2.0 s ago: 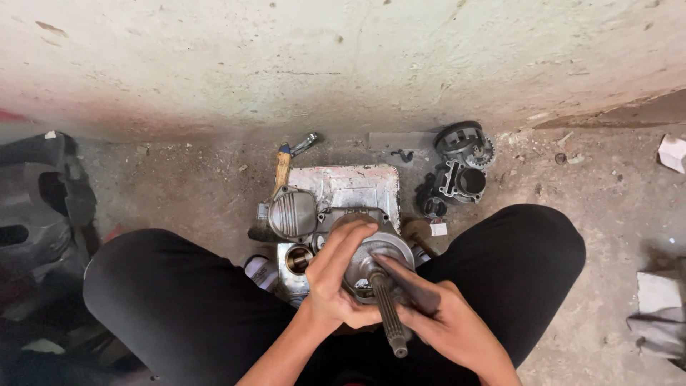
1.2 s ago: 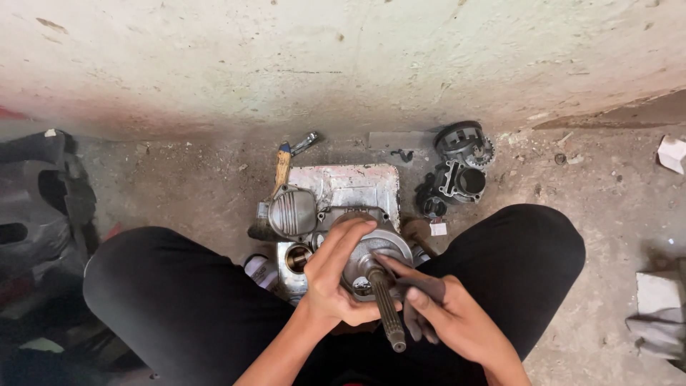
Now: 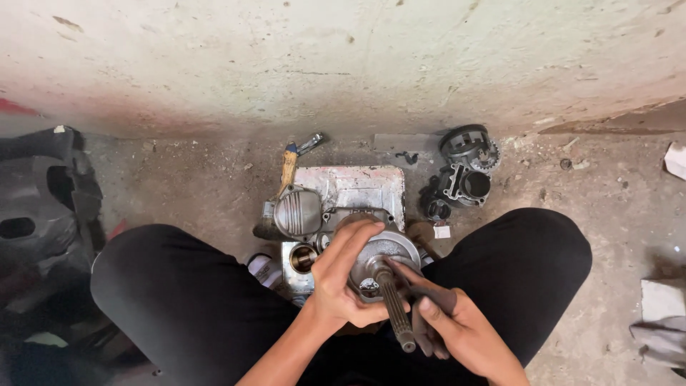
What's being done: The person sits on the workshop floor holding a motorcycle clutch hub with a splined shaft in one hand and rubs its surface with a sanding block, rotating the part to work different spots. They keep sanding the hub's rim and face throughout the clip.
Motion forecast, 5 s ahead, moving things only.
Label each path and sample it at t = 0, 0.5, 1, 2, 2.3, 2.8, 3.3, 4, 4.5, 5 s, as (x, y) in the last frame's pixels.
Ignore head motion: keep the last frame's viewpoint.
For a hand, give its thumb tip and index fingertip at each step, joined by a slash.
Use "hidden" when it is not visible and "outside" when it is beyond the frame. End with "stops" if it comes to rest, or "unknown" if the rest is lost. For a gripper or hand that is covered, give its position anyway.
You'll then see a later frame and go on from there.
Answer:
dark brown sanding block: (424, 291) (437, 301) (423, 300) (412, 276) (413, 277) (412, 274) (420, 278) (406, 272) (414, 274) (418, 278)
right hand: (417, 300)/(395, 265) (436, 314)/(416, 276) (415, 307)/(401, 273) (403, 288)/(382, 254) (405, 286)/(385, 252) (404, 285)/(383, 252) (416, 286)/(385, 257) (401, 281)/(375, 257) (415, 283)/(382, 257) (417, 289)/(384, 259)

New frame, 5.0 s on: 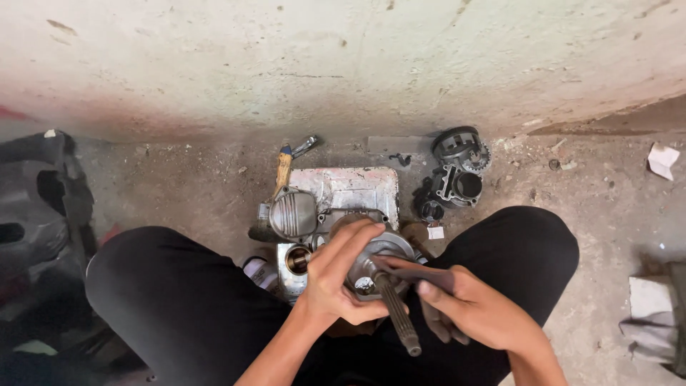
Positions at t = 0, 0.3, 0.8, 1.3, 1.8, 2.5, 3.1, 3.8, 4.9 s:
dark brown sanding block: (416, 276) (401, 270) (404, 273) (417, 276) (425, 281) (416, 283) (420, 282) (409, 281) (438, 273)
right hand: (414, 286)/(382, 258) (399, 282)/(372, 257) (401, 286)/(373, 259) (419, 288)/(386, 262) (425, 293)/(388, 265) (410, 290)/(379, 265) (415, 290)/(384, 264) (403, 294)/(374, 265) (444, 284)/(414, 252)

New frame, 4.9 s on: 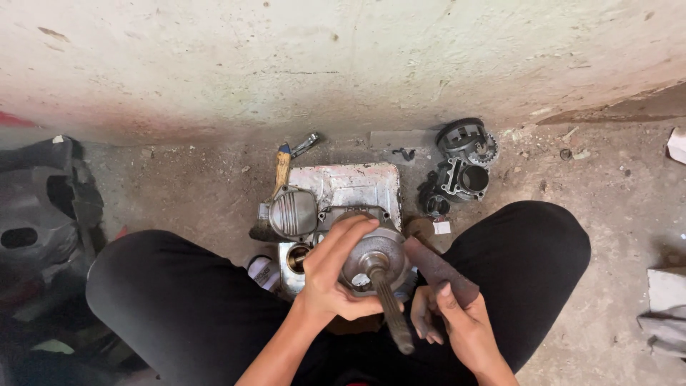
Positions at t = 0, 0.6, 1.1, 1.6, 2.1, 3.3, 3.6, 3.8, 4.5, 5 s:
dark brown sanding block: (441, 271) (411, 275) (412, 269) (400, 266) (403, 260) (387, 266) (401, 269) (411, 258) (422, 260) (410, 262)
left hand: (401, 298)/(372, 222) (394, 292)/(370, 222) (398, 294)/(374, 224) (392, 289)/(371, 224) (404, 280)/(365, 217) (375, 288)/(364, 227) (394, 292)/(370, 225) (393, 292)/(368, 225) (402, 295)/(373, 217) (402, 299)/(371, 219)
right hand: (446, 282)/(416, 250) (406, 291)/(382, 255) (412, 290)/(394, 257) (398, 281)/(373, 253) (402, 273)/(377, 246) (389, 287)/(364, 250) (401, 288)/(374, 258) (418, 274)/(384, 249) (428, 274)/(392, 257) (413, 284)/(376, 256)

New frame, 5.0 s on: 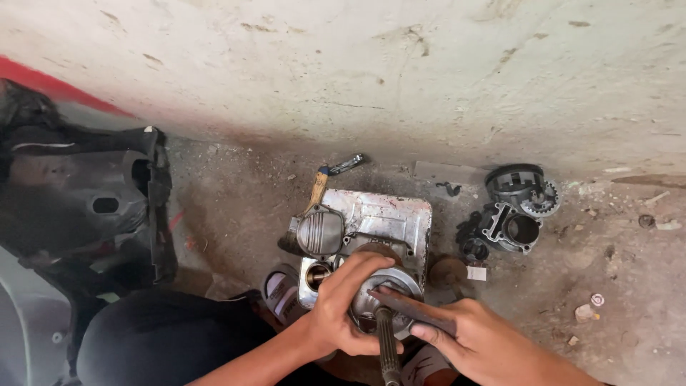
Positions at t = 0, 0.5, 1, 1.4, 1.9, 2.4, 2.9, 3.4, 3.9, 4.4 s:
right hand: (414, 334)/(384, 297) (426, 335)/(390, 298) (412, 328)/(378, 287) (409, 325)/(382, 290) (413, 337)/(385, 293) (429, 337)/(394, 291) (419, 334)/(385, 299) (401, 330)/(378, 309) (432, 336)/(413, 309) (415, 332)/(385, 301)

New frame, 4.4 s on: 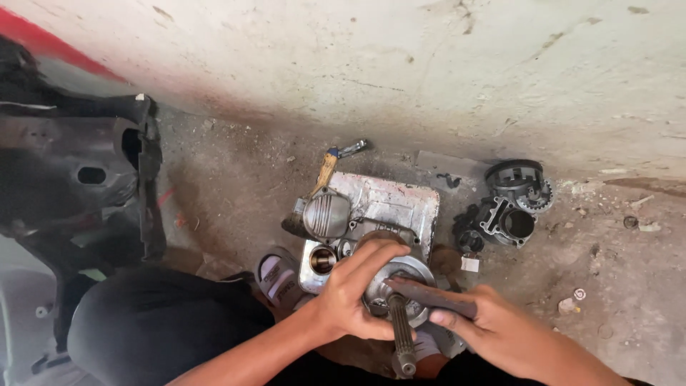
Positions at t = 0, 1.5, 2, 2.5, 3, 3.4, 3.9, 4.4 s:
metal clutch hub with splined shaft: (397, 298) (409, 303) (410, 302) (410, 305) (412, 312) (409, 309) (403, 292) (406, 293)
dark brown sanding block: (433, 297) (439, 305) (451, 298) (435, 297) (437, 302) (450, 313) (441, 294) (439, 297)
left hand: (415, 331)/(400, 246) (425, 341)/(408, 252) (426, 336)/(412, 251) (427, 339)/(414, 251) (421, 344)/(415, 261) (417, 339)/(412, 259) (409, 311)/(405, 244) (425, 320)/(407, 247)
right hand: (433, 319)/(400, 286) (438, 325)/(406, 287) (454, 318)/(422, 302) (436, 318)/(414, 305) (436, 324)/(410, 298) (448, 337)/(414, 294) (437, 315)/(411, 279) (432, 316)/(407, 270)

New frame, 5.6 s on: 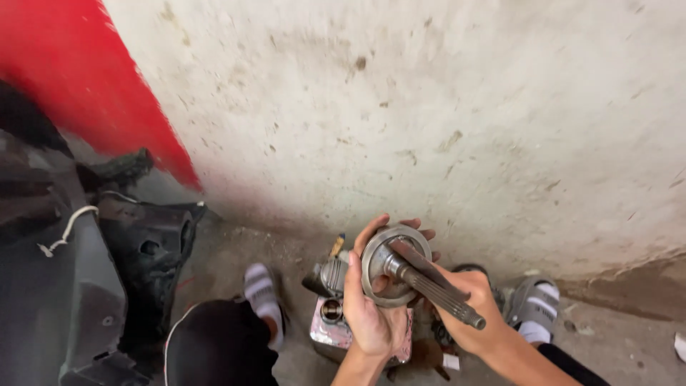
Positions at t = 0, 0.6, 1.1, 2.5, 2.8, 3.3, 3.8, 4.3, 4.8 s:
metal clutch hub with splined shaft: (399, 268) (399, 281) (397, 279) (400, 295) (392, 294) (389, 286) (392, 296) stops
dark brown sanding block: (426, 268) (406, 273) (402, 263) (424, 276) (426, 268) (426, 264) (424, 267) (421, 305) (421, 315)
left hand: (346, 251)/(386, 216) (358, 256)/(399, 234) (363, 259)/(395, 232) (414, 338)/(398, 308) (392, 327)/(376, 280) (363, 306)/(360, 229) (402, 347)/(387, 242) (388, 325)/(392, 251) (407, 326)/(389, 251)
right hand: (421, 283)/(408, 248) (402, 305)/(390, 254) (401, 296)/(396, 253) (421, 294)/(403, 264) (420, 285)/(419, 286) (420, 281)/(415, 282) (421, 283)/(410, 268) (453, 359)/(402, 283) (417, 336)/(412, 293)

